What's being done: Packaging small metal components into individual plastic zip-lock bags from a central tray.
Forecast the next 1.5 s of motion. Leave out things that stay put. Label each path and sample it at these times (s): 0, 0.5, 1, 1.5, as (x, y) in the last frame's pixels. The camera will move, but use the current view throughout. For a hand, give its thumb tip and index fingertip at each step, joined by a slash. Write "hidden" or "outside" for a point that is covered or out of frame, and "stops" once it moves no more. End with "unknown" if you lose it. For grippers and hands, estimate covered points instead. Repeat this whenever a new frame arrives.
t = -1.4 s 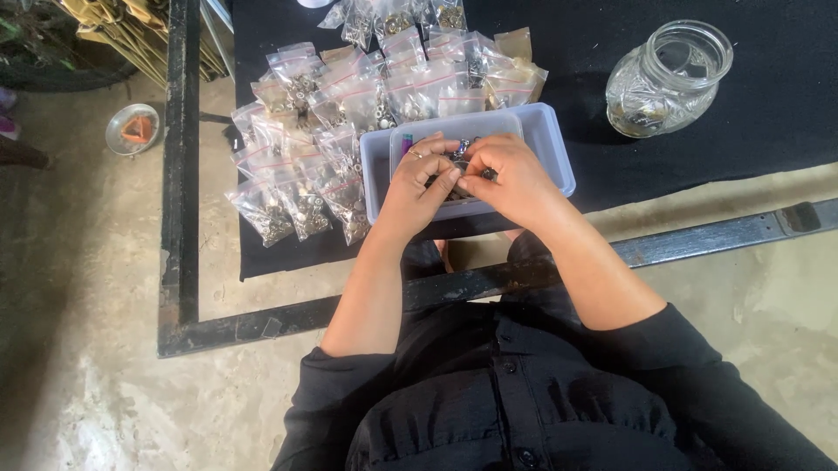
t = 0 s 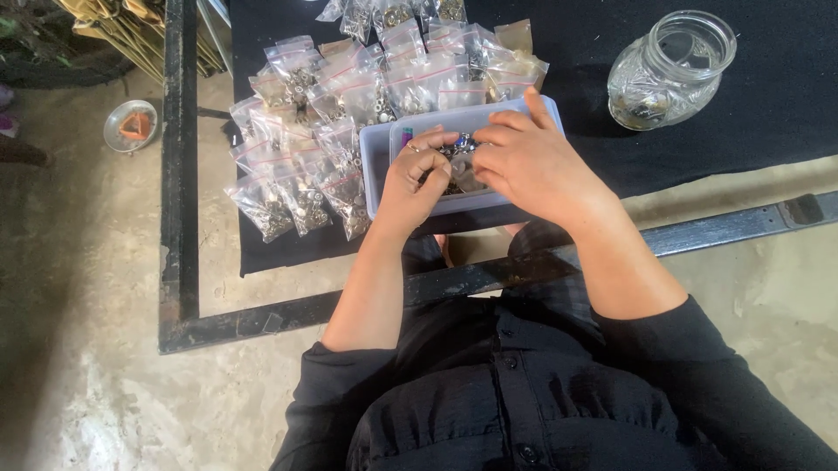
left hand: (445, 169)/(448, 181) (476, 193)/(469, 156) (460, 195)/(462, 168) (465, 201)/(465, 177)
right hand: (474, 174)/(479, 165) (468, 162)/(473, 165) (455, 197)/(459, 172) (467, 199)/(477, 178)

